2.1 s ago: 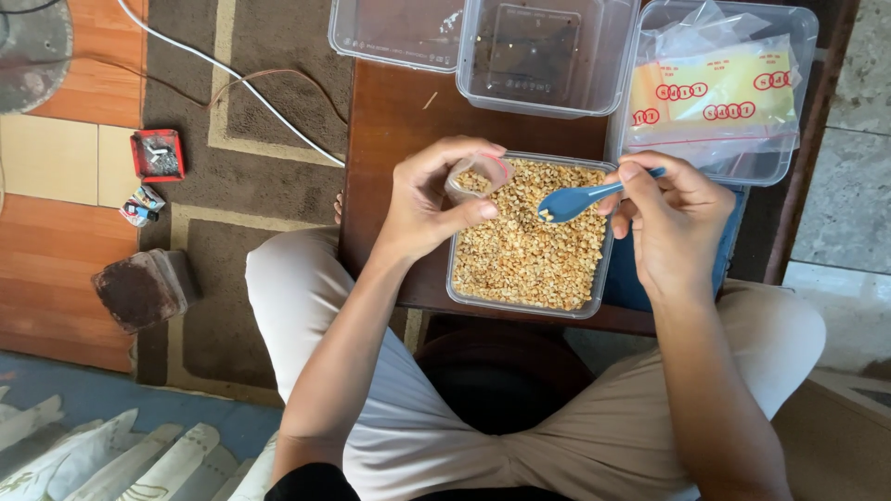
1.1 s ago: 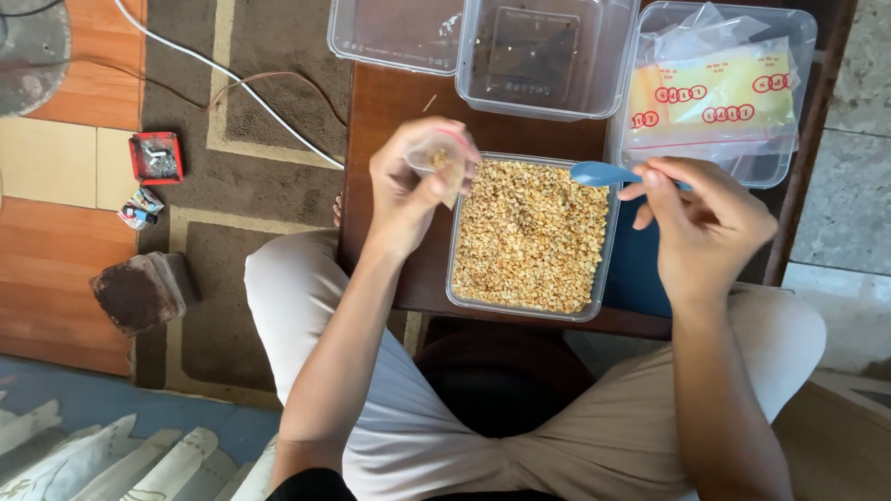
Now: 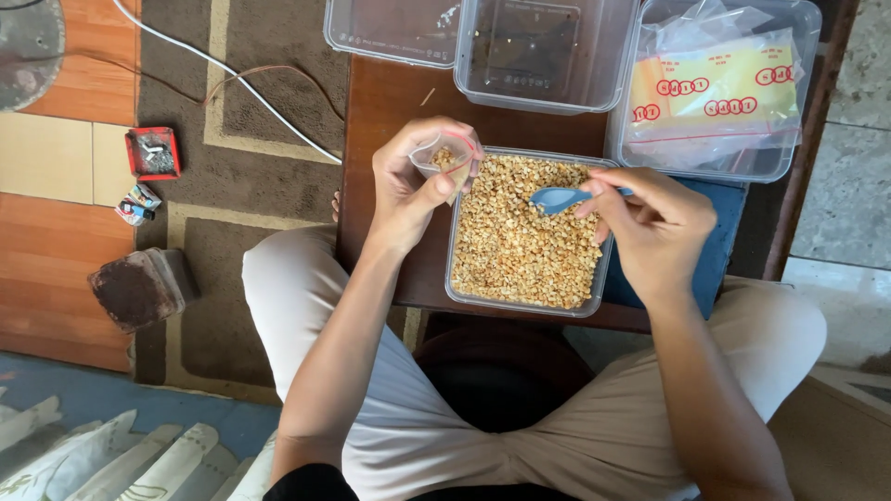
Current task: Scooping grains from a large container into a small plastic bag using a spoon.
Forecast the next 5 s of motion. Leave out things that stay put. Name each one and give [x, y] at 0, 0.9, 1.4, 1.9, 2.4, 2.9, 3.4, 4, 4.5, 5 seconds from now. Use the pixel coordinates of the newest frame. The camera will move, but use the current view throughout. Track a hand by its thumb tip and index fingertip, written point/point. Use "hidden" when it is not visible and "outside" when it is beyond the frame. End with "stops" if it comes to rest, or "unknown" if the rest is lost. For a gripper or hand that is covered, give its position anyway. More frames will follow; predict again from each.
blue plastic spoon: [576, 196] [571, 198] [590, 187] [612, 182] [563, 222] [587, 189] [595, 184] [584, 206] [557, 217] [576, 205]
small clear zip bag with red seal: [445, 161] [454, 167] [457, 168] [486, 186] [505, 196] [441, 157] [426, 150] [431, 155] [433, 156] [443, 155]
left hand: [451, 182]/[467, 128] [475, 192]/[480, 138] [477, 201]/[477, 139] [517, 224]/[506, 159] [548, 231]/[536, 173] [436, 153]/[463, 128] [393, 133]/[430, 110] [401, 137]/[441, 116] [396, 138]/[447, 113] [429, 156]/[463, 125]
right hand: [596, 186]/[590, 177] [591, 184]/[589, 171] [619, 168]/[619, 157] [645, 158]/[644, 152] [603, 220]/[591, 232] [630, 176]/[621, 175] [611, 176]/[606, 176] [595, 196]/[587, 194] [580, 196]/[575, 196] [594, 187]/[590, 185]

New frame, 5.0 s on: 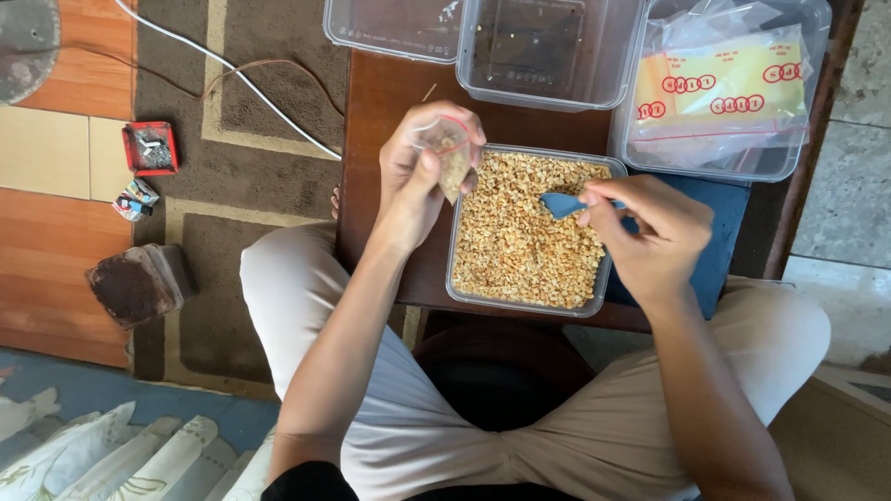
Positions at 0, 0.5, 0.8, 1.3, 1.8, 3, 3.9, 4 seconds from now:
blue plastic spoon: [579, 203] [605, 192] [609, 191] [645, 185] [572, 227] [599, 189] [588, 192] [599, 188]
small clear zip bag with red seal: [445, 152] [471, 158] [477, 167] [498, 186] [509, 198] [491, 178] stops
left hand: [431, 153]/[466, 121] [480, 189]/[498, 134] [491, 200]/[510, 138] [527, 226]/[526, 157] [549, 237]/[546, 170] [517, 216]/[512, 154] stops
right hand: [598, 185]/[594, 183] [632, 165]/[626, 164] [635, 163]/[632, 161] [677, 158]/[676, 160] [621, 246]/[604, 258] [629, 170]/[624, 166] [611, 174]/[605, 170] [622, 167]/[617, 161]

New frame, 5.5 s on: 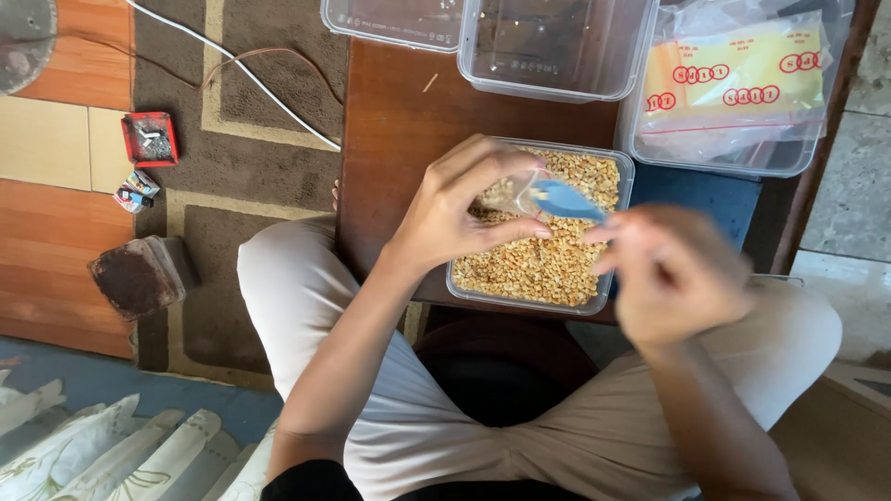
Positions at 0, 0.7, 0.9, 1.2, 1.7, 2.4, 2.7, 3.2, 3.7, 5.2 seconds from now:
blue plastic spoon: [593, 212] [580, 196] [593, 189] [612, 182] [615, 182] [628, 200] [645, 195] [591, 195] [608, 186] [585, 183]
small clear zip bag with red seal: [508, 192] [493, 173] [492, 173] [494, 175] [496, 175] [517, 190] [511, 185] [499, 174] [500, 173] [510, 190]
left hand: [550, 238]/[541, 171] [528, 209]/[510, 137] [523, 213]/[507, 139] [524, 216]/[509, 144] [526, 218]/[513, 144] [553, 234]/[541, 168] [545, 228]/[535, 163] [520, 197]/[518, 143] [522, 202]/[521, 143] [544, 229]/[539, 159]
right hand: [664, 206]/[648, 227] [605, 182]/[606, 167] [615, 176]/[614, 164] [642, 161]/[638, 155] [652, 156]/[646, 152] [705, 184]/[703, 175] [694, 220]/[656, 253] [616, 179]/[613, 172] [640, 153]/[636, 150] [621, 175]/[613, 173]

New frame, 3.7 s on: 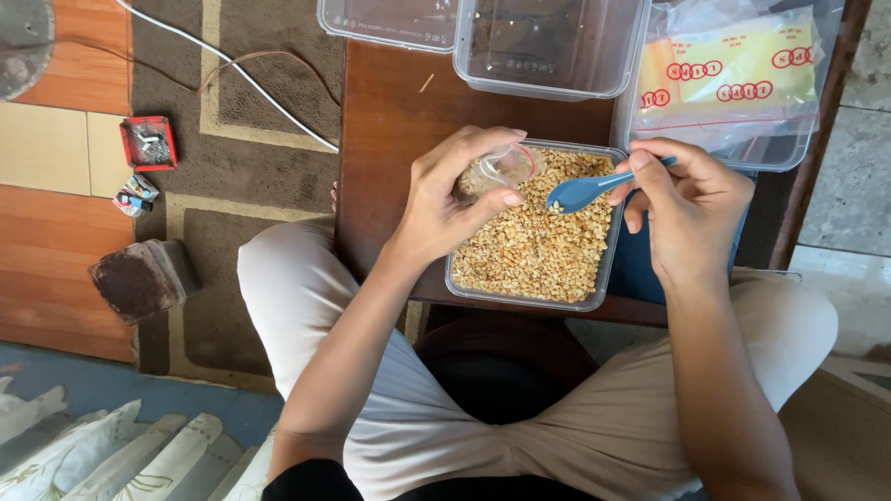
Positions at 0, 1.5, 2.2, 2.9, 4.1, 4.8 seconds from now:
blue plastic spoon: [604, 182] [581, 180] [615, 175] [647, 180] [609, 176] [620, 172]
small clear zip bag with red seal: [497, 170] [507, 187] stops
left hand: [519, 199]/[517, 140] [540, 225]/[535, 156] stops
right hand: [636, 150]/[631, 146] [616, 171]/[608, 170] [652, 149]/[644, 155] [702, 163]/[694, 163] [641, 156]/[634, 149] [656, 146]/[654, 140]

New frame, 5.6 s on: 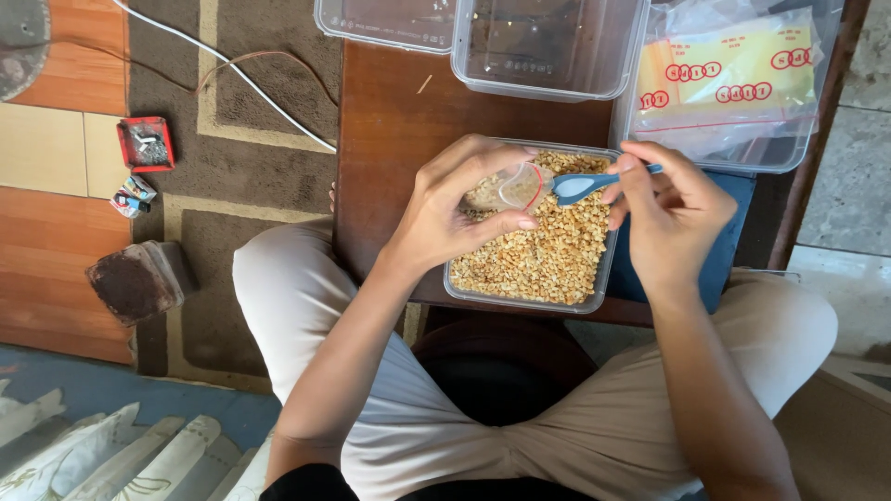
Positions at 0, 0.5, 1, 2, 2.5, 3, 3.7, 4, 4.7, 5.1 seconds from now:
blue plastic spoon: [599, 181] [619, 172] [593, 209] [597, 177] [608, 174] [601, 174] [620, 166] [633, 166] [635, 186] [587, 182]
left hand: [536, 228]/[530, 159] [539, 231]/[532, 160] [550, 238]/[540, 166] [534, 232]/[511, 132] [534, 229]/[522, 150] [535, 228]/[524, 153] [533, 230]/[523, 156] [537, 231]/[527, 157] [548, 233]/[535, 164] [546, 230]/[534, 160]
right hand: [630, 155]/[625, 148] [658, 140]/[654, 134] [671, 209]/[651, 225] [630, 164]/[621, 158] [645, 155]/[637, 148] [630, 155]/[623, 148] [656, 137]/[652, 135] [670, 143]/[669, 137] [682, 187]/[665, 197] [619, 167]/[617, 153]

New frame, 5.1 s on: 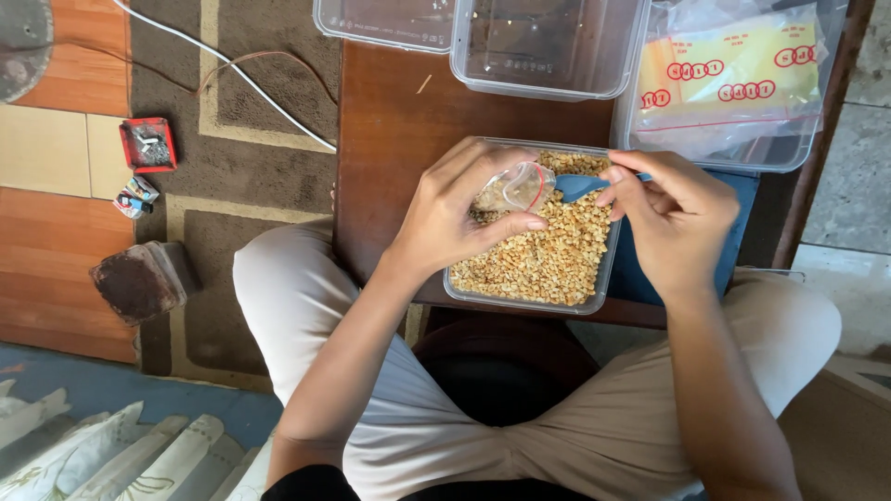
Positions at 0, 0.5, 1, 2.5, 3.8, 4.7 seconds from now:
blue plastic spoon: [588, 182] [614, 171] [620, 167] [565, 181] [611, 202] [479, 285]
small clear zip bag with red seal: [511, 189] [511, 189] [513, 189] [423, 152] stops
left hand: [546, 231]/[534, 161] [546, 232]/[535, 164] [544, 232]/[533, 163] [391, 142]/[430, 106] [391, 142]/[441, 110] [394, 141]/[445, 110]
right hand: [620, 167]/[618, 153] [645, 144]/[642, 136] [656, 139]/[651, 133] [589, 183]/[578, 185] [633, 176]/[620, 173] [506, 291]/[489, 275]

